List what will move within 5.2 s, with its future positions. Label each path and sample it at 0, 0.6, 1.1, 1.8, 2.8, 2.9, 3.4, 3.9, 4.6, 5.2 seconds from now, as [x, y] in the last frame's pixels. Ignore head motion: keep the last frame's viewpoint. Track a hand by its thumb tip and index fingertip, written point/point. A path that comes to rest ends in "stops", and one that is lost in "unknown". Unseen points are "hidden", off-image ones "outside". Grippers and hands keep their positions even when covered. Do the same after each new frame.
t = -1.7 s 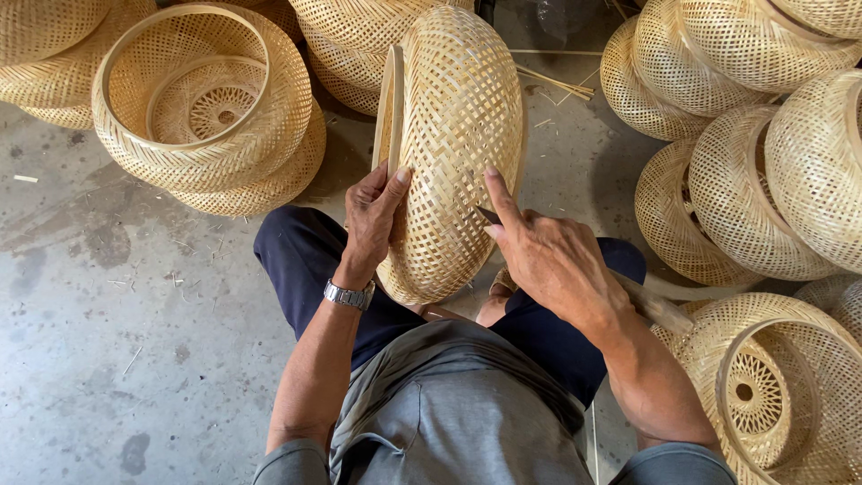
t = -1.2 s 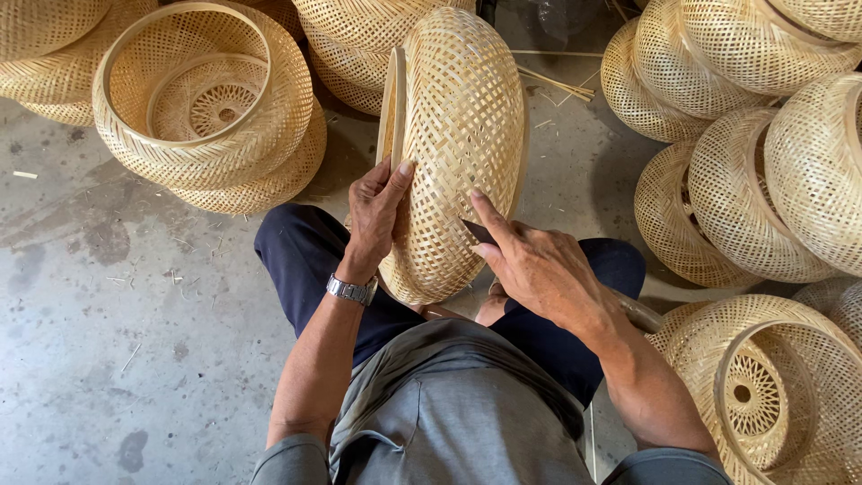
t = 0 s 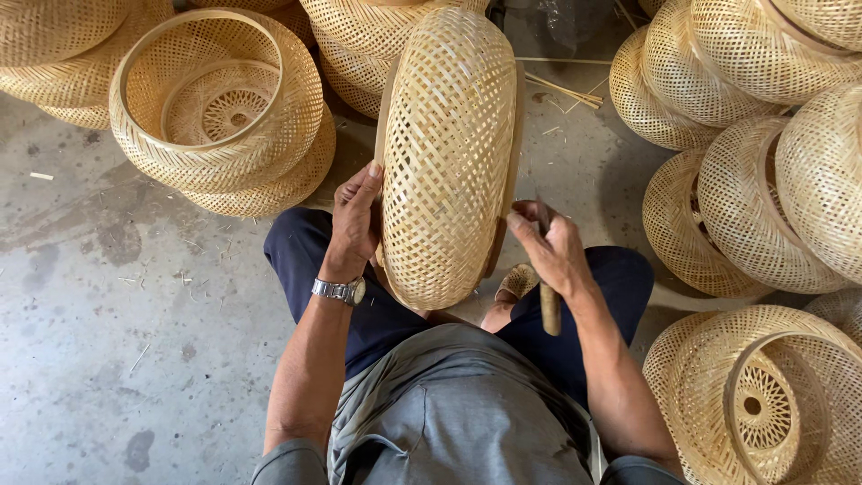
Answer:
round woven bamboo basket: [448, 158] [459, 173] [477, 178] [470, 153] [465, 170] [466, 173] [458, 177] [457, 170] [462, 176] [455, 169]
knife with long wooden handle: [547, 267] [540, 242] [548, 243] [572, 253] [552, 258] [550, 258] [622, 223] [563, 239] stops
left hand: [374, 169]/[391, 158] [390, 153]/[409, 147] [398, 183]/[414, 205] [386, 195]/[405, 196] [389, 202]/[408, 210] [390, 206]/[409, 209] [382, 213]/[401, 219] [373, 210]/[393, 209] [377, 212]/[397, 217] [367, 210]/[387, 205]
right hand: [514, 219]/[511, 218] [517, 196]/[511, 205] [530, 196]/[524, 205] [506, 232]/[517, 179] [494, 232]/[485, 196] [497, 230]/[487, 198] [590, 158]/[600, 128] [492, 232]/[490, 175] [492, 232]/[472, 199] [523, 210]/[534, 164]

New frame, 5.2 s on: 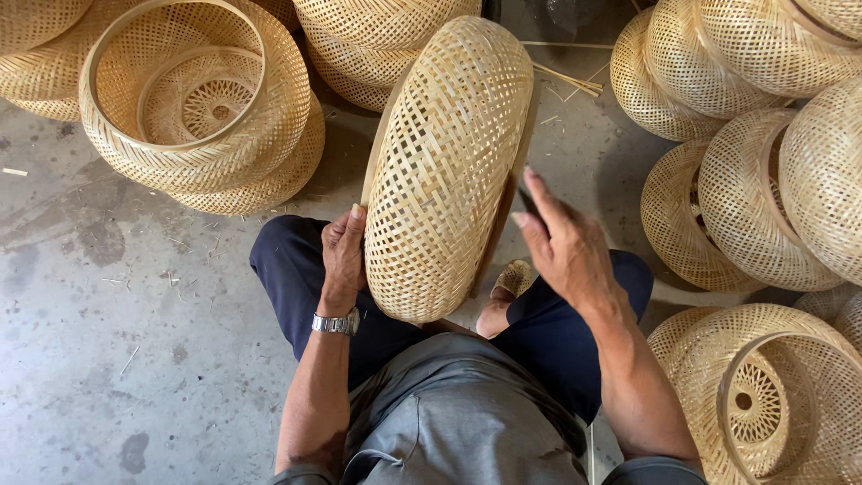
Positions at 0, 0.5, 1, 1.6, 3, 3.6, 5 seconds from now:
knife with long wooden handle: [567, 245] [556, 265] [568, 261] [546, 277] [549, 269] [546, 279] [537, 274]
left hand: [355, 212]/[377, 206] [353, 206]/[376, 204] [356, 202]/[376, 198] [363, 199]/[382, 196] [367, 199]/[385, 195] stops
right hand: [519, 216]/[531, 168] [481, 245]/[490, 185] [481, 239]/[472, 201] [479, 252]/[473, 225] [474, 243]/[478, 188] [470, 246]/[464, 210] [465, 245]/[457, 203]

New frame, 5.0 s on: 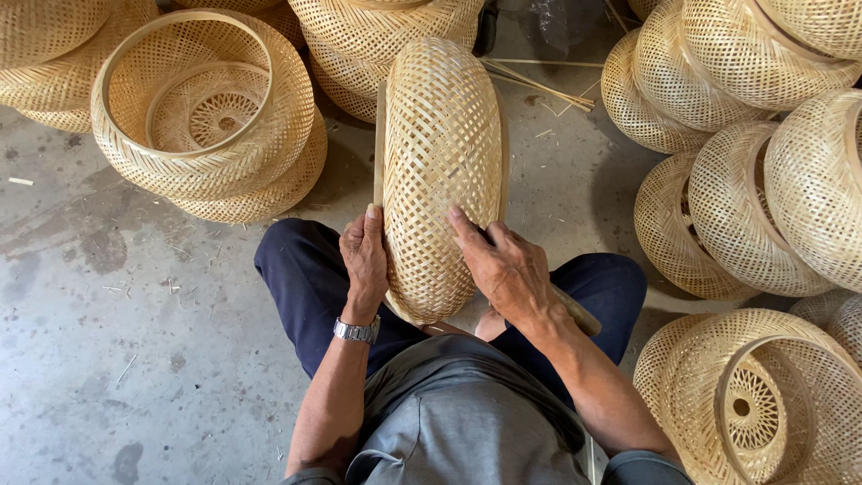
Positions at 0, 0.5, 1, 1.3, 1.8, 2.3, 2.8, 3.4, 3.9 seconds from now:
knife with long wooden handle: [533, 278] [515, 299] [546, 267] [557, 266] [575, 268] [568, 271] [583, 273] [537, 296] [519, 266]
right hand: [463, 251]/[455, 209] [448, 279]/[437, 254] [475, 240]/[490, 178] [476, 246]/[484, 178] [483, 245]/[483, 175] [477, 253]/[475, 186] [480, 258]/[477, 182] [459, 260]/[452, 222] [470, 234]/[486, 177]

